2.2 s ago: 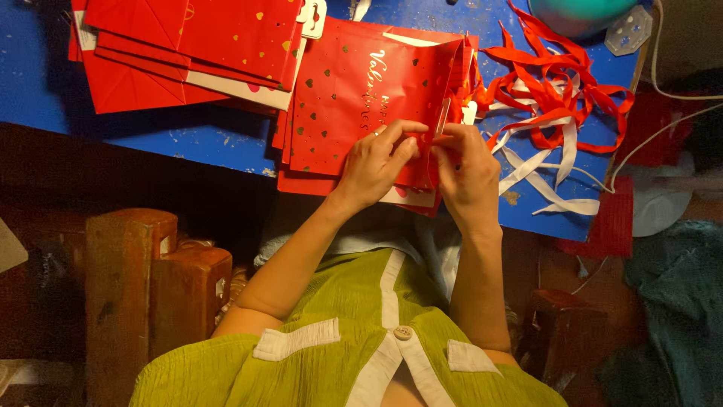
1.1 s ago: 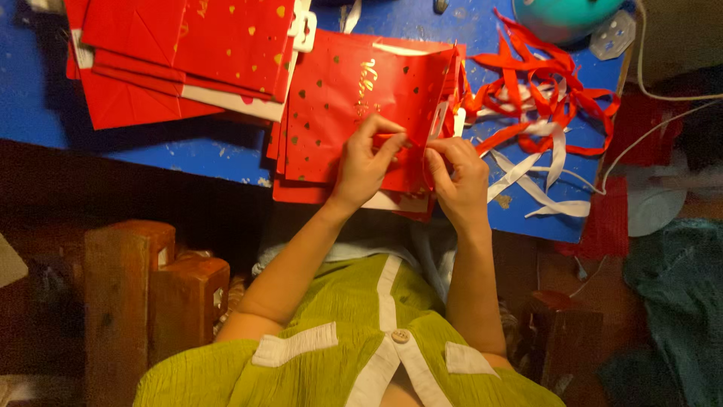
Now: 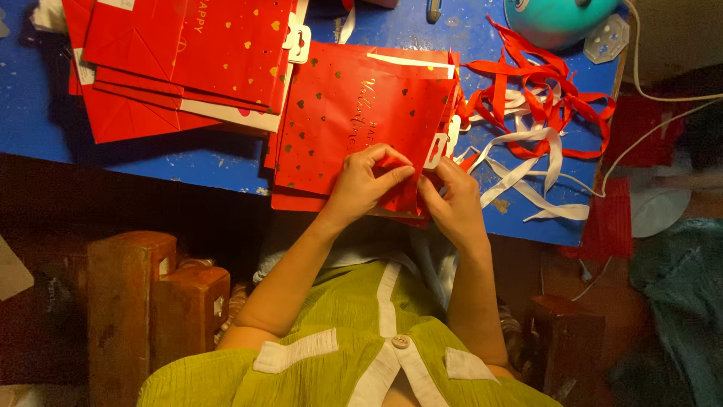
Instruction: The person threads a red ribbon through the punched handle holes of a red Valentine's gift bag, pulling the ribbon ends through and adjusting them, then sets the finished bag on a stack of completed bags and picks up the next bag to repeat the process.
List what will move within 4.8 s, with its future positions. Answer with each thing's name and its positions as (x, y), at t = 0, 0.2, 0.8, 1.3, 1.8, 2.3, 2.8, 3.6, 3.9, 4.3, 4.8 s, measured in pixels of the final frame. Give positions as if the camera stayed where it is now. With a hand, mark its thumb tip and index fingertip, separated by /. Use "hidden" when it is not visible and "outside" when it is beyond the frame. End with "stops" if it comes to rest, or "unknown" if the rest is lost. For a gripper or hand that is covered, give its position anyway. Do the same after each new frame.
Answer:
red ribbon: (413, 172) (397, 172) (396, 170) (384, 156) (393, 138) (408, 148) (401, 150) (392, 167) (391, 196) (395, 195) (388, 193)
left hand: (408, 170)/(407, 164) (397, 159)/(398, 158) (397, 156)/(399, 151) (376, 143)/(377, 139) (405, 138)/(407, 131) (425, 146)/(426, 141) (399, 116)/(405, 113) (414, 110)/(416, 111) (414, 136)/(412, 137) (413, 133)/(415, 134) (419, 137)/(418, 139)
right hand: (421, 178)/(420, 167) (419, 177)/(420, 170) (421, 176)/(420, 168) (424, 172)/(424, 164) (439, 166)/(437, 159) (444, 167)/(467, 142) (403, 199)/(404, 195) (445, 150)/(456, 124) (430, 168)/(435, 141) (441, 172)/(441, 153) (437, 178)/(431, 153)

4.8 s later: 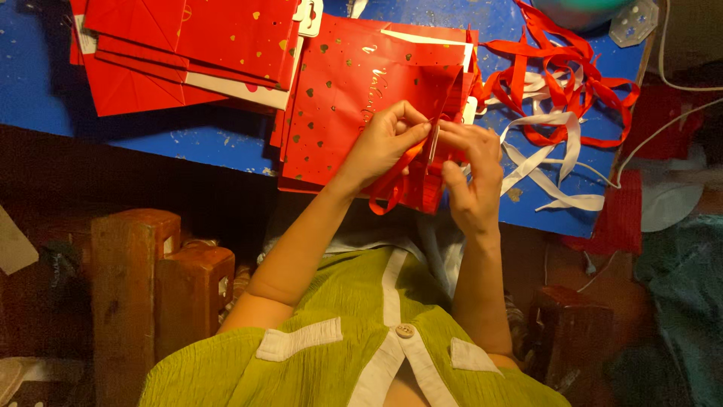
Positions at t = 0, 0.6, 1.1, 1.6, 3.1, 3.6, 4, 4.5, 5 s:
red Valentine's gift bag: (367, 127) (369, 122) (357, 142) (360, 143) (363, 143) (361, 140) (364, 139) stops
red ribbon: (395, 179) (407, 164) (396, 184) (395, 180) (409, 159) (415, 150) (408, 148) (420, 148) (470, 145)
left hand: (430, 121)/(428, 123) (441, 94)/(440, 100) (421, 126)/(413, 133) (424, 141)/(420, 138) (413, 129)/(417, 119) (410, 123)/(413, 116) (398, 120)/(400, 106) (404, 139)/(412, 126) (441, 189)/(434, 137)
right hand: (447, 164)/(442, 137) (442, 117)/(446, 101) (429, 141)/(435, 135) (443, 144)/(444, 135) (446, 135)/(448, 129) (459, 135)/(461, 131) (440, 139)/(446, 133) (476, 132)/(475, 133) (520, 142)/(519, 136)

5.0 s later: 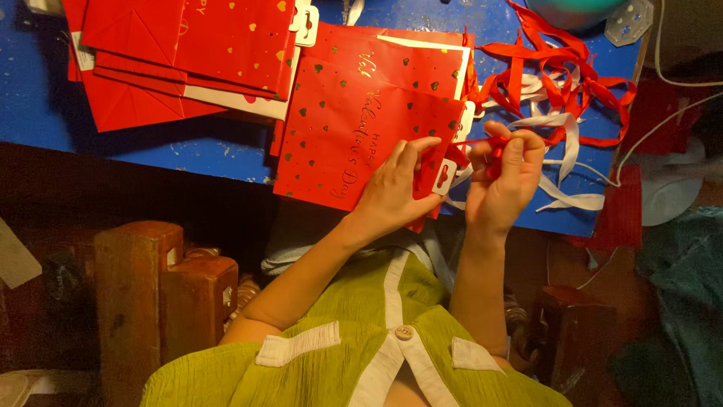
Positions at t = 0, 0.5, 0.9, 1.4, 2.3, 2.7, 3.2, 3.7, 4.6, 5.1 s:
red Valentine's gift bag: (367, 145) (389, 138) (366, 128) (355, 130) (196, 36) stops
red Valentine's gift bag: (378, 63) hidden hidden hidden (322, 81) (362, 101) (362, 98) (369, 100) stops
red ribbon: (469, 147) (455, 155) (433, 114) hidden hidden hidden hidden hidden hidden hidden
red ribbon: hidden hidden hidden hidden hidden hidden hidden (470, 114) (414, 130) (403, 129)
left hand: (441, 191)/(433, 140) (440, 198)/(450, 156) (413, 157)/(415, 112) (438, 148)/(435, 107) (370, 127)/(371, 88) (414, 131)/(405, 131) (407, 132)/(409, 128) (417, 153)/(412, 149) (395, 122)/(396, 110) (397, 121)/(394, 113)
right hand: (519, 142)/(517, 136) (443, 169)/(435, 171) (450, 180)/(439, 157) (448, 156)/(485, 112) (400, 165)/(403, 143) (488, 40)/(489, 39) (483, 14)/(484, 4) (427, 148)/(430, 142) stops

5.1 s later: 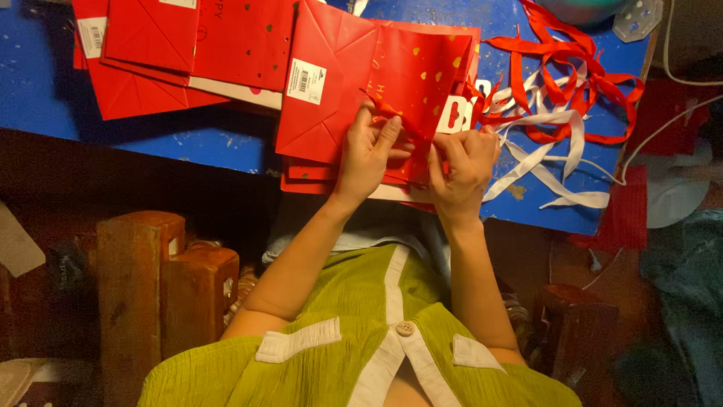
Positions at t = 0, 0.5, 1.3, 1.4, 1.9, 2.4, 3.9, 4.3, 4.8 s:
red Valentine's gift bag: (373, 96) (370, 96) (375, 99) (375, 99) (398, 116) (394, 116) (369, 135) stops
red ribbon: (407, 124) (395, 122) (391, 135) (393, 135) (373, 152) (434, 133) (421, 138) (422, 138) (429, 144)
left hand: (401, 117)/(398, 109) (378, 105)/(386, 97) (404, 146)/(416, 139) (400, 147)/(412, 140) (318, 97)/(339, 83) (443, 120)/(443, 136) (423, 127)/(414, 146) (438, 116)/(432, 137) (433, 109)/(434, 127)
right hand: (430, 146)/(435, 140) (432, 147)/(434, 140) (438, 143)/(446, 137) (442, 138)/(450, 137) (464, 157)/(473, 156) (465, 137)/(483, 113) (443, 155)/(450, 129) (452, 155)/(447, 127) (449, 128)/(450, 114)

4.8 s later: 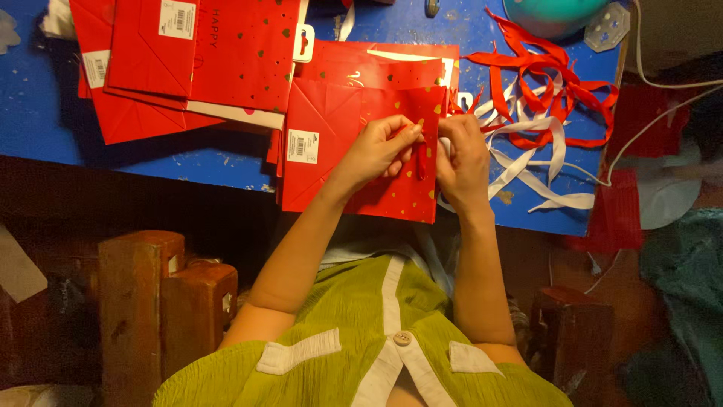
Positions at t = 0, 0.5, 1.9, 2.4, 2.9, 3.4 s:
red ribbon: (420, 156) (413, 147) (446, 140) (435, 146) (440, 147) (467, 140)
left hand: (422, 122)/(424, 139) (377, 114)/(395, 121) (413, 151)/(422, 137) (419, 157)/(423, 136) (426, 158)/(434, 144) (450, 184)/(429, 131)
right hand: (438, 140)/(439, 127) (440, 143)/(439, 133) (509, 133)/(509, 126) (460, 150)/(467, 127) (455, 150)/(457, 139) (510, 141)/(514, 138)

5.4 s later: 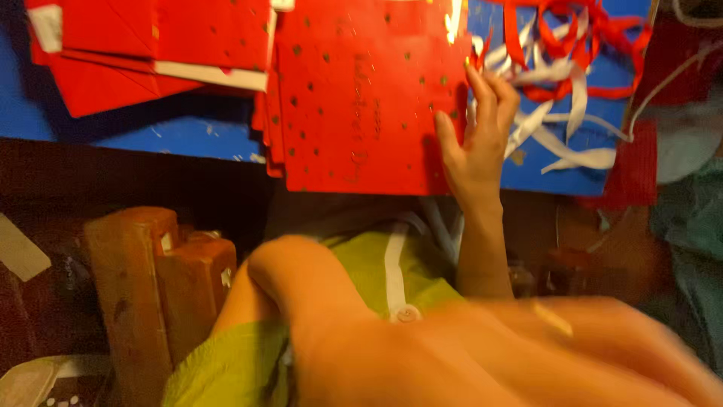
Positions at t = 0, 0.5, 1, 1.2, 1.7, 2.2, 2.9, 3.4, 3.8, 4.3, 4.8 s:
red Valentine's gift bag: (367, 115) (357, 118) (375, 118) (373, 115) (345, 114) (346, 102) stops
red ribbon: hidden hidden hidden hidden hidden hidden (505, 102) (504, 104) (411, 129) (381, 112) (368, 113)
right hand: (441, 119)/(473, 75) (427, 127)/(452, 84) (447, 121)/(465, 86) (484, 110)/(499, 83) (468, 73)/(477, 61) (475, 61)/(485, 54) (414, 130)/(417, 122) (415, 135)/(420, 122) (422, 141)/(427, 126) (417, 147)/(422, 132) (419, 151)/(423, 134)

